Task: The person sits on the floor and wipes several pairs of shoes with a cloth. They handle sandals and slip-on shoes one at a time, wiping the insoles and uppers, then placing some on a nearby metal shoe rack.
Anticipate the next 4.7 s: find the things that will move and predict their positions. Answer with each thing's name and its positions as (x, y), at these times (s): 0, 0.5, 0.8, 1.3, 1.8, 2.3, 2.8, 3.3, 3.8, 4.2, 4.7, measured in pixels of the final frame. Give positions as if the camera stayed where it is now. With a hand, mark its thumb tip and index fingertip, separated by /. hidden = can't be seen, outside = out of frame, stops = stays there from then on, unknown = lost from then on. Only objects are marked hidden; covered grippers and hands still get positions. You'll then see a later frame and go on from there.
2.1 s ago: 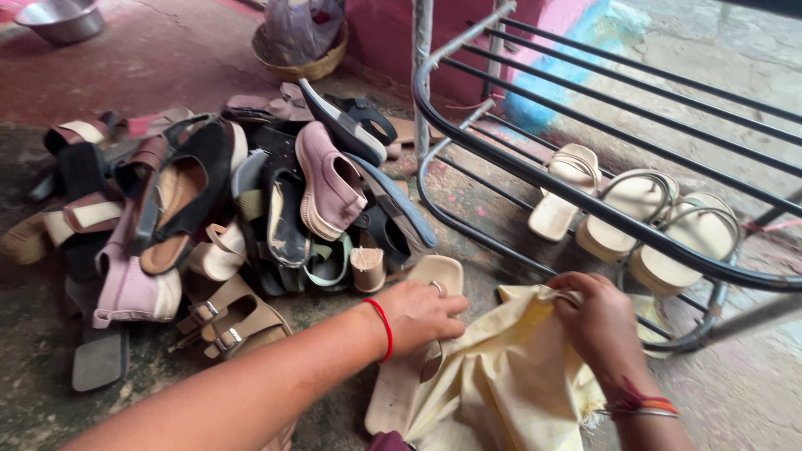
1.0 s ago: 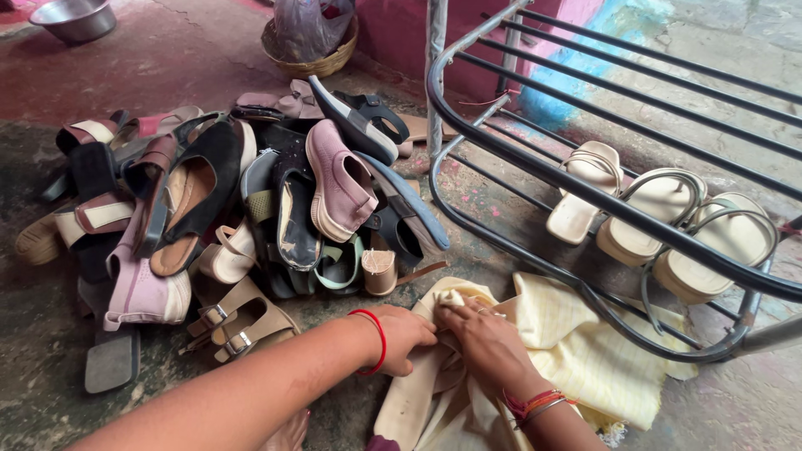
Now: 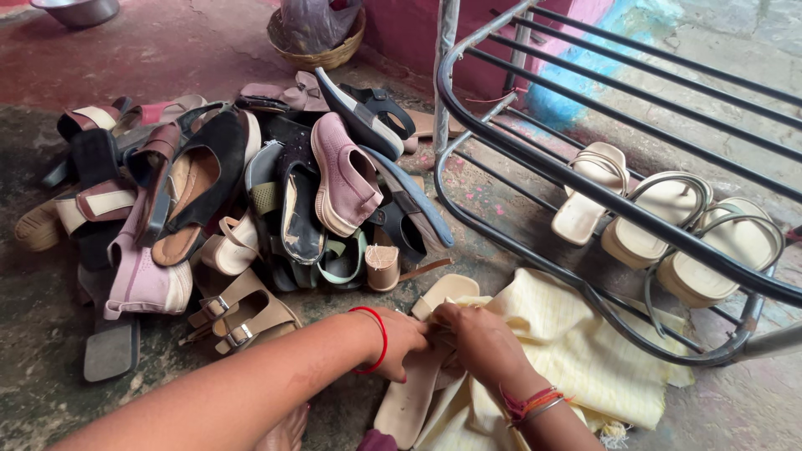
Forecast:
left hand: (399, 381)/(423, 353) (398, 384)/(424, 351) (401, 387)/(427, 355) (395, 374)/(432, 341) (400, 376)/(434, 344) (400, 378)/(433, 345) (405, 379)/(436, 343) (419, 337)/(440, 326) (442, 298)/(444, 306) (431, 328)/(440, 303) (426, 333)/(439, 305)
right hand: (451, 333)/(437, 316) (445, 325)/(434, 320) (428, 319)/(420, 313) (461, 319)/(459, 314) (479, 325)/(472, 324) (482, 322)/(478, 319) (468, 331)/(464, 326) (448, 330)/(442, 330) (457, 327)/(450, 304) (491, 336)/(486, 333) (458, 336)/(457, 334)

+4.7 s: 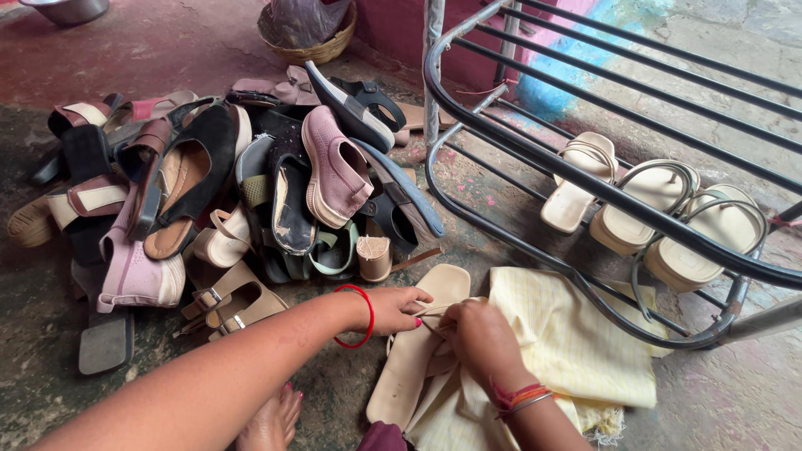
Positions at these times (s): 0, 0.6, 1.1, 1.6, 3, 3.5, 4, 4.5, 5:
beige flat strappy sandal: (416, 345) (416, 344) (416, 343) (417, 346) (404, 346) (416, 345) (439, 310) (438, 299) (432, 301)
pale yellow cloth: (541, 358) (543, 356) (537, 359) (539, 359) (533, 361) (525, 364) (534, 379) (554, 360) (535, 351)
left hand: (415, 325)/(429, 298) (415, 323)/(429, 298) (414, 326)/(430, 298) (415, 320)/(432, 298) (386, 322)/(411, 316) (422, 325)/(392, 321) (436, 273)/(451, 292) (440, 263)/(454, 282) (448, 313)/(437, 301)
right hand: (447, 327)/(446, 325) (460, 337)/(456, 338) (436, 358)/(433, 353) (432, 349)/(424, 337) (458, 318)/(453, 311) (473, 323)/(478, 318) (534, 340)/(528, 337) (501, 313)/(504, 287) (578, 283)/(584, 264)

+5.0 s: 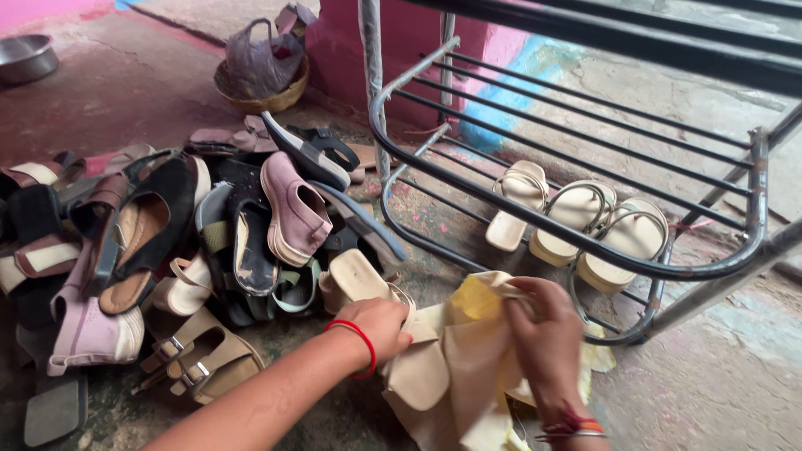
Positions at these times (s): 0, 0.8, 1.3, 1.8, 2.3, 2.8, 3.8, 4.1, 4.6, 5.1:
beige flat strappy sandal: (391, 328) (390, 360) (387, 359) (389, 361) (386, 365) (383, 363) (388, 360) stops
pale yellow cloth: (482, 363) (499, 378) (494, 379) (499, 380) stops
left hand: (406, 339)/(397, 329) (366, 361)/(370, 368) (364, 360)/(369, 365) (362, 360)/(372, 366) stops
right hand: (511, 297)/(515, 281) (413, 370)/(404, 346) (436, 345)/(434, 335) (459, 342)/(447, 334) (439, 357)/(433, 354) (418, 364)/(400, 347) (442, 346)/(442, 344) (416, 368)/(396, 358) (437, 355)/(438, 358) (454, 354)/(447, 343)

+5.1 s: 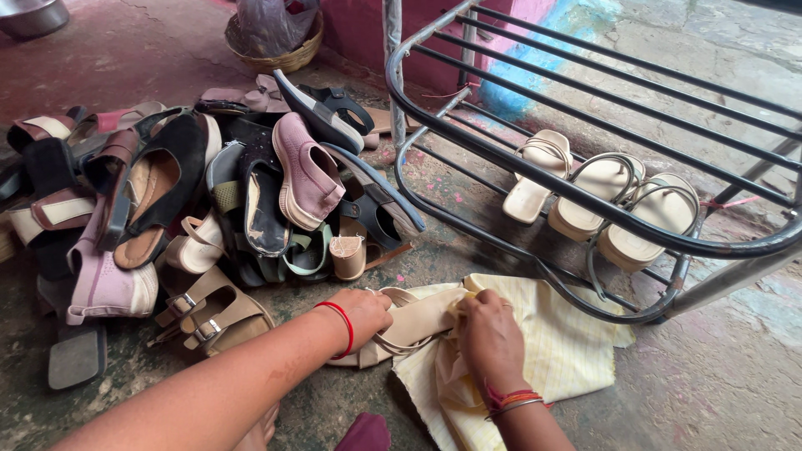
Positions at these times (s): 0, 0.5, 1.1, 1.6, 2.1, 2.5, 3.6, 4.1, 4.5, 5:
beige flat strappy sandal: (399, 326) (399, 326) (389, 329) (387, 334) (408, 263) (402, 282) (418, 278) (416, 283) (412, 294) (403, 313)
pale yellow cloth: (511, 352) (511, 352) (509, 350) (510, 352) (498, 336) (497, 326) (495, 345) (497, 352) (485, 354) (485, 358)
left hand: (366, 327)/(378, 329) (367, 326)/(378, 329) (366, 325)/(369, 329) (362, 351)/(369, 338) (420, 245)/(419, 266) (398, 255)/(422, 277) (401, 211)/(437, 255) (416, 264)/(421, 270) (420, 256)/(426, 270) (361, 393)/(323, 389)
right hand: (465, 321)/(459, 310) (454, 330)/(443, 324) (400, 358)/(395, 353) (453, 333)/(450, 325) (499, 301)/(487, 290) (496, 271)/(492, 253) (477, 283)/(466, 269) (504, 277)/(491, 270) (515, 290)/(515, 277) (498, 295)/(493, 281)

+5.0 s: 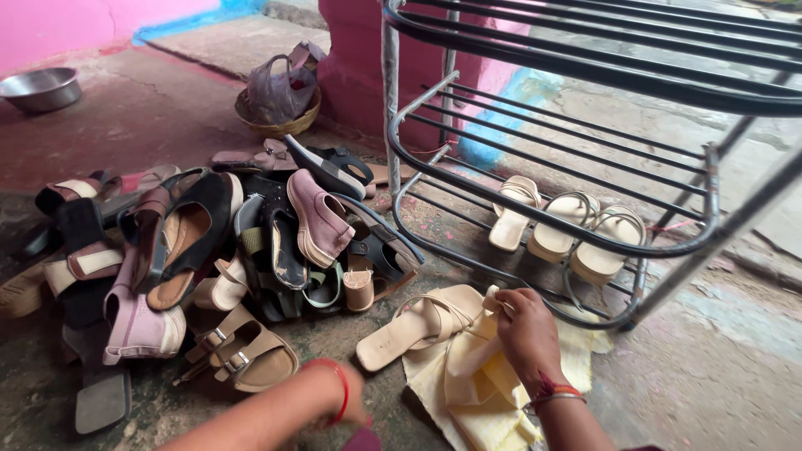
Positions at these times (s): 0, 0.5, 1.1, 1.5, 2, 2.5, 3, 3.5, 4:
beige flat strappy sandal: (420, 326) (420, 326) (420, 326) (420, 326) (396, 353) (380, 340) (379, 332) stops
pale yellow cloth: (495, 373) (488, 354) (483, 366) (496, 378) (505, 386) (509, 372) (505, 372) stops
left hand: (373, 417)/(334, 415) (442, 365)/(440, 404) (408, 207)/(414, 217) (391, 250)/(398, 253) (416, 290)/(410, 328) (394, 307)/(381, 304) (367, 309)/(370, 315) stops
right hand: (503, 309)/(497, 296) (491, 283)/(490, 272) (506, 271)/(512, 267) (538, 301)/(536, 293) (443, 349)/(437, 333) (401, 382)/(382, 362) (417, 349)/(414, 334) (410, 352)/(410, 344) (404, 359)/(406, 355)

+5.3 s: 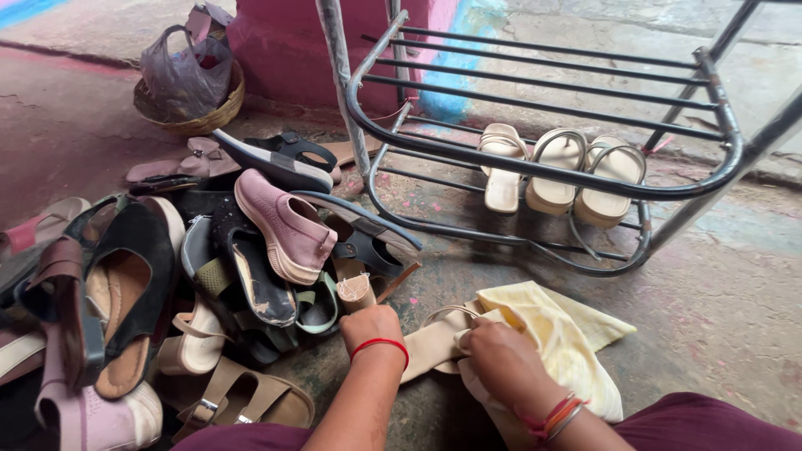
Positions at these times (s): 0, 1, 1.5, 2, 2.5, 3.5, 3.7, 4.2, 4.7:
beige flat strappy sandal: (434, 342) (448, 344) stops
pale yellow cloth: (546, 351) (556, 353) (555, 353) (557, 353) (568, 351) (566, 344) (571, 344) (567, 342) (564, 346)
left hand: (380, 326)/(383, 329) (453, 363)/(435, 338) (453, 374)/(437, 339) (450, 365)/(443, 331) (457, 368)/(450, 321) (460, 371)/(459, 319) (463, 371)/(461, 317) (461, 370)/(455, 323) (460, 351)/(456, 335)
right hand: (471, 360)/(469, 356) (481, 345)/(477, 343) (484, 344)/(487, 345) (474, 326)/(469, 319) (521, 318)/(515, 324) (510, 347)/(501, 348) (525, 357)/(521, 352) (491, 338)/(485, 335) (489, 326)/(471, 313)

